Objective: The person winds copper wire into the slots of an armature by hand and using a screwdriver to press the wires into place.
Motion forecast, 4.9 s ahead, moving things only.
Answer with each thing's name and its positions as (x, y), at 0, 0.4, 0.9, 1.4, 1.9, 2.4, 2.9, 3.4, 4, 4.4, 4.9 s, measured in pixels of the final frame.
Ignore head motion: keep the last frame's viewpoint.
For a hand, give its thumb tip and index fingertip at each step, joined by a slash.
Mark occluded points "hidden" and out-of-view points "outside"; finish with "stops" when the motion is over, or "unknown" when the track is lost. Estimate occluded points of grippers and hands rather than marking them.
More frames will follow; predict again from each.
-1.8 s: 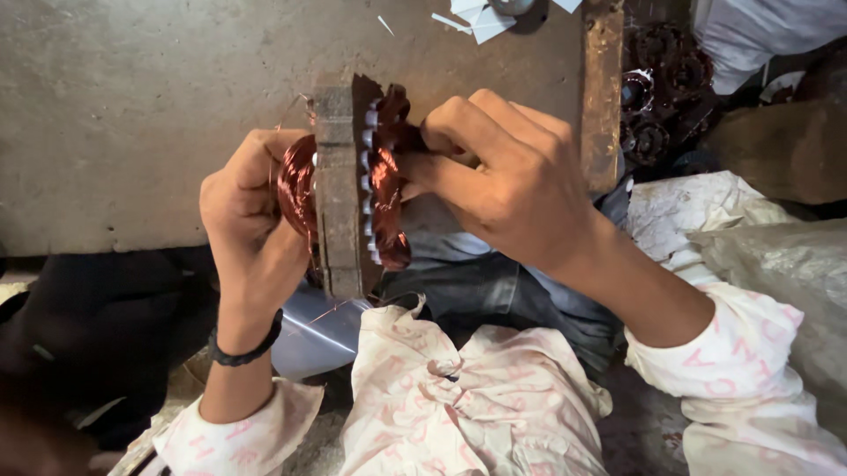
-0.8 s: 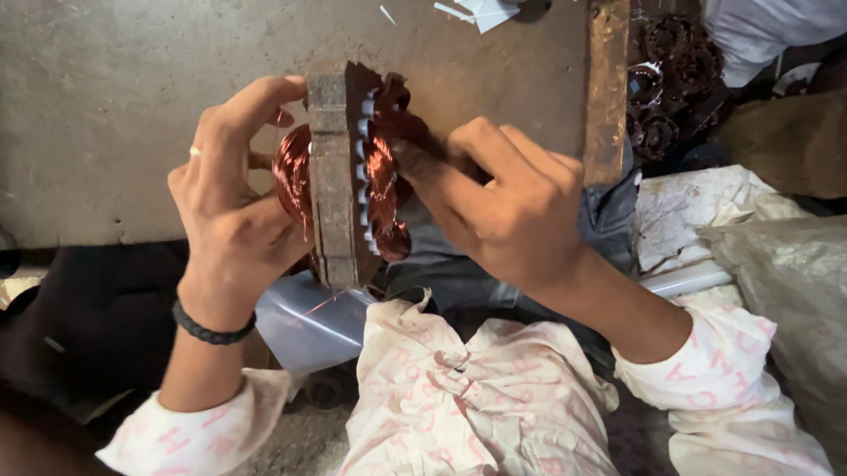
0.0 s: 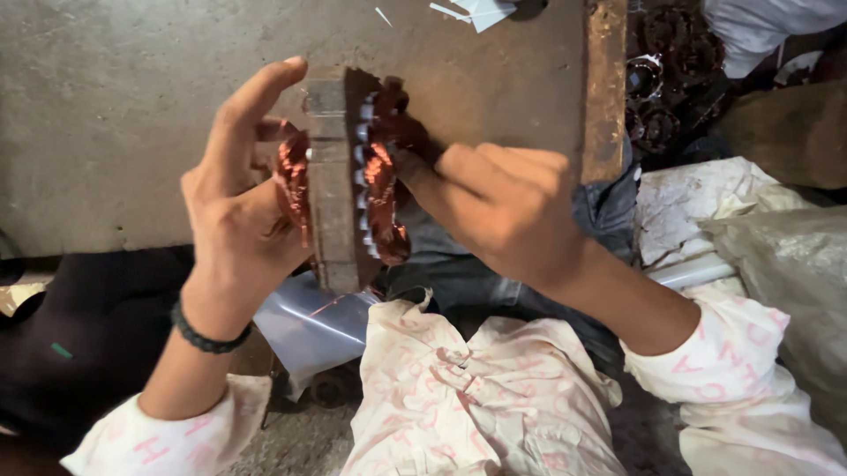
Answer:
steel stator core with copper windings: (341, 180) (363, 190) (349, 184) (346, 183) (342, 182) (343, 188) (349, 188) (354, 189) (350, 185) (355, 190) (335, 183)
small white insulation paper piece: hidden hidden hidden hidden (495, 136) (530, 208) (512, 227) hidden hidden hidden hidden
left hand: (344, 176)/(330, 157) (341, 193)/(346, 168) (353, 188)/(343, 169) (385, 262)/(375, 194) (383, 245)/(371, 180) (381, 246)/(367, 186) (383, 244)/(358, 184) (391, 248)/(359, 181) (390, 248)/(359, 184) (389, 249)/(354, 182) (362, 248)/(331, 201)
right hand: (414, 175)/(406, 164) (414, 185)/(415, 168) (419, 185)/(423, 178) (468, 98)/(479, 28) (487, 215)/(489, 132) (550, 218)/(527, 202) (544, 232)/(522, 204) (408, 184)/(422, 177) (427, 182)/(412, 169) (414, 183)/(406, 169) (398, 187)/(396, 174)

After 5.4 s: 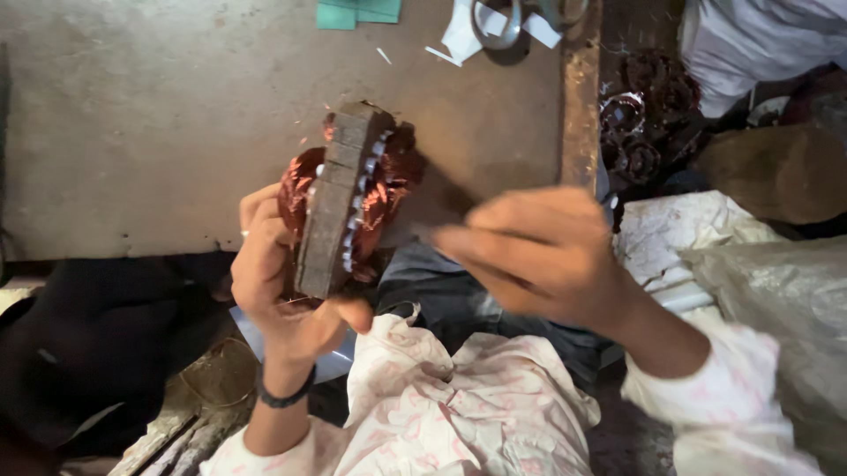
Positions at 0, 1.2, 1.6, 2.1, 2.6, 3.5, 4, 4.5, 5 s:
steel stator core with copper windings: (341, 198) (408, 169) (395, 155) (404, 152) (403, 157) (394, 208) (392, 187) (417, 197) (405, 197)
left hand: (385, 318)/(332, 225) (483, 173)/(404, 120) (462, 143)/(396, 96) (466, 148)/(394, 128) (479, 152)/(385, 60) (472, 281)/(338, 136) (405, 288)/(309, 117) (386, 241)/(373, 205) (394, 239)/(382, 204)
right hand: (445, 251)/(446, 243) (405, 332)/(402, 253) (421, 241)/(398, 225) (443, 210)/(448, 207) (496, 236)/(506, 237) (435, 338)/(464, 256) (480, 210)/(470, 199) (458, 206)/(474, 197) (485, 209)/(475, 207)

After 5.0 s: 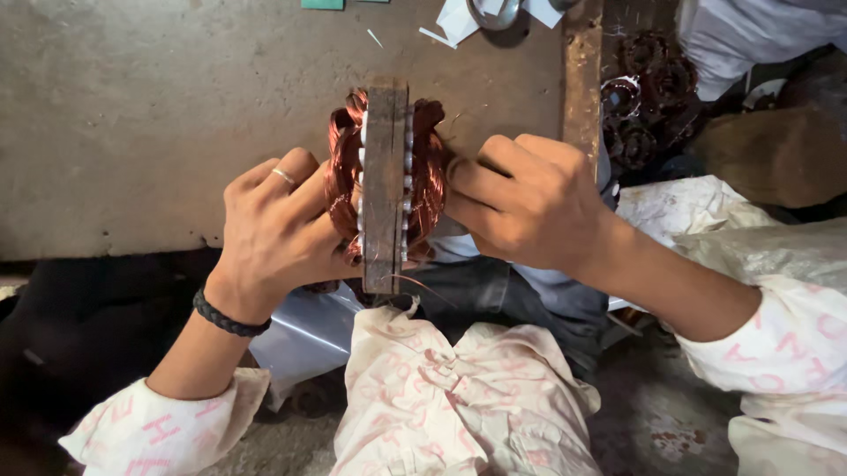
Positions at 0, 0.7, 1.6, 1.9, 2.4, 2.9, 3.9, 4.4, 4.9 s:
steel stator core with copper windings: (385, 185) (389, 187) (402, 178) (410, 175) (370, 178) (367, 180) (373, 190) (391, 188) (375, 183)
left hand: (376, 230)/(362, 193) (361, 179)/(373, 144) (382, 195)/(411, 150) (383, 177)/(399, 148) (354, 178)/(367, 144) (361, 169)/(361, 132) (346, 189)/(351, 169) (345, 208)/(339, 189) (345, 196)/(361, 162)
right hand: (468, 195)/(457, 193) (440, 169)/(462, 167) (468, 194)/(450, 185) (471, 199)/(458, 184) (429, 183)/(436, 172) (430, 165)/(443, 165) (428, 195)/(447, 190) (461, 186)/(466, 191) (446, 185)/(451, 178)

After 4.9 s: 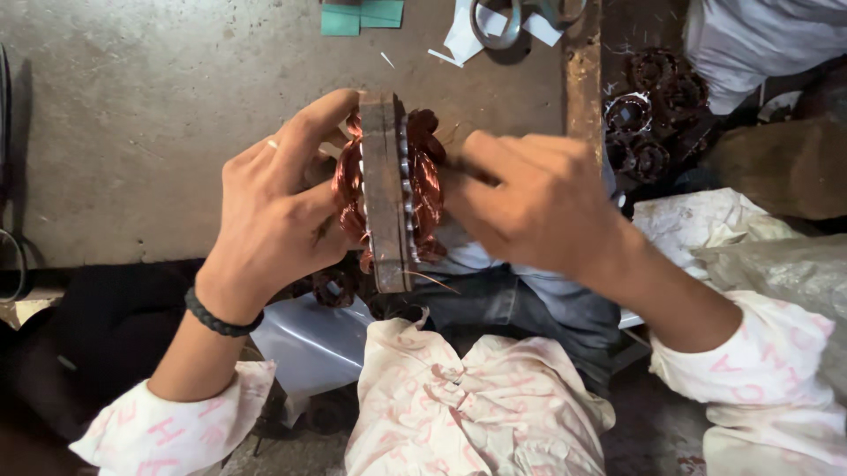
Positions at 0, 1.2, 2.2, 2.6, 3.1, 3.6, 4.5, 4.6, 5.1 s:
steel stator core with copper windings: (386, 192) (376, 191) (391, 203) (404, 201) (435, 185) (378, 184) (406, 185) (405, 184) (396, 189)
left hand: (359, 205)/(373, 172) (367, 194)/(360, 184) (358, 205)/(356, 185) (365, 226)/(365, 210) (411, 261)/(393, 178) (404, 259)/(397, 181) (402, 259)/(396, 175) (402, 261)/(393, 177) (404, 260)/(390, 160)
right hand: (455, 194)/(459, 187) (427, 186)/(437, 187) (441, 196)/(469, 203) (464, 201)/(489, 211) (631, 284)/(620, 269) (576, 285)/(586, 268) (442, 207)/(467, 201) (439, 205)/(464, 201) (448, 209)/(480, 206)

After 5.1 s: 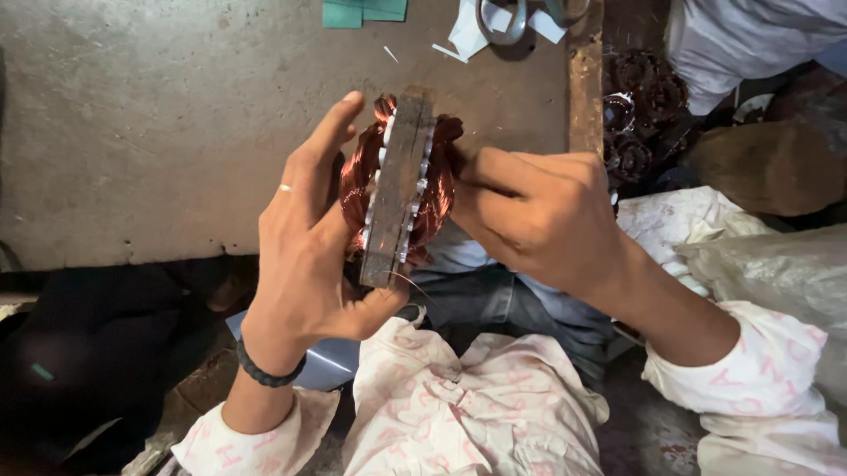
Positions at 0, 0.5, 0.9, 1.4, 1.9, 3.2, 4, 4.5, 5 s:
steel stator core with copper windings: (398, 188) (394, 174) (398, 156) (425, 112) (438, 114) (425, 165) (364, 172) (354, 161) (365, 154)
left hand: (407, 261)/(393, 158) (409, 270)/(292, 142) (394, 251)/(313, 117) (481, 99)/outside (502, 71)/(489, 63) (459, 165)/(464, 99) (344, 98)/(392, 99) (324, 79)/(389, 76) (328, 61)/(385, 61)
right hand: (452, 208)/(485, 206) (446, 195)/(475, 200) (440, 196)/(440, 183) (456, 220)/(437, 192) (424, 215)/(417, 179) (514, 202)/(511, 174) (428, 231)/(406, 204) (424, 235)/(392, 208) (420, 216)/(384, 201)

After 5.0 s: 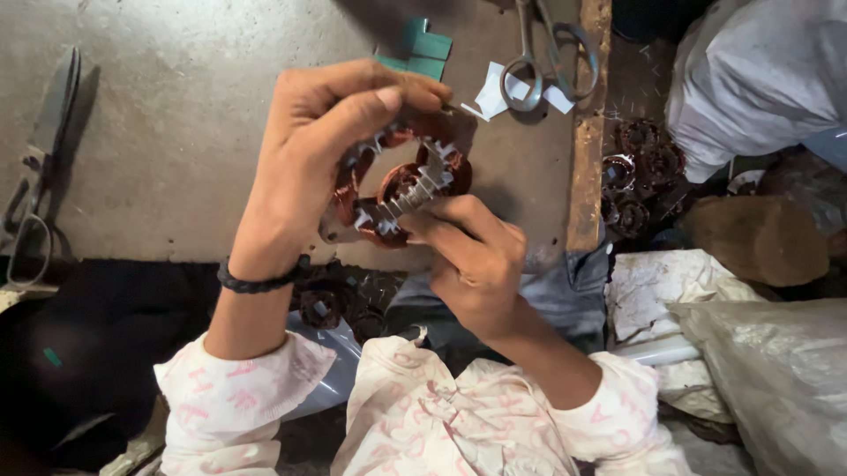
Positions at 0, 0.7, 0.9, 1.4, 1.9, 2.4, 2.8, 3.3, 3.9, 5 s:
steel stator core with copper windings: (400, 175) (411, 184) (425, 176) (425, 173) (423, 157) (410, 171) (421, 182) (433, 151) (432, 132) (402, 175)
red-handled screwdriver: outside outside outside outside outside outside outside (547, 63) (612, 159) (461, 262)
left hand: (387, 97)/(429, 102) (406, 113)/(426, 110) (379, 114)/(392, 50) (466, 266)/(418, 210) (487, 281)/(426, 194) (473, 268)/(415, 237) (289, 128)/(358, 98) (418, 179)/(366, 87) (503, 119)/outside (425, 196)/(362, 84)
right hand: (437, 235)/(408, 217) (425, 277)/(466, 204) (424, 230)/(426, 213) (461, 276)/(456, 181) (447, 268)/(448, 165) (431, 273)/(453, 195) (452, 265)/(450, 240) unknown

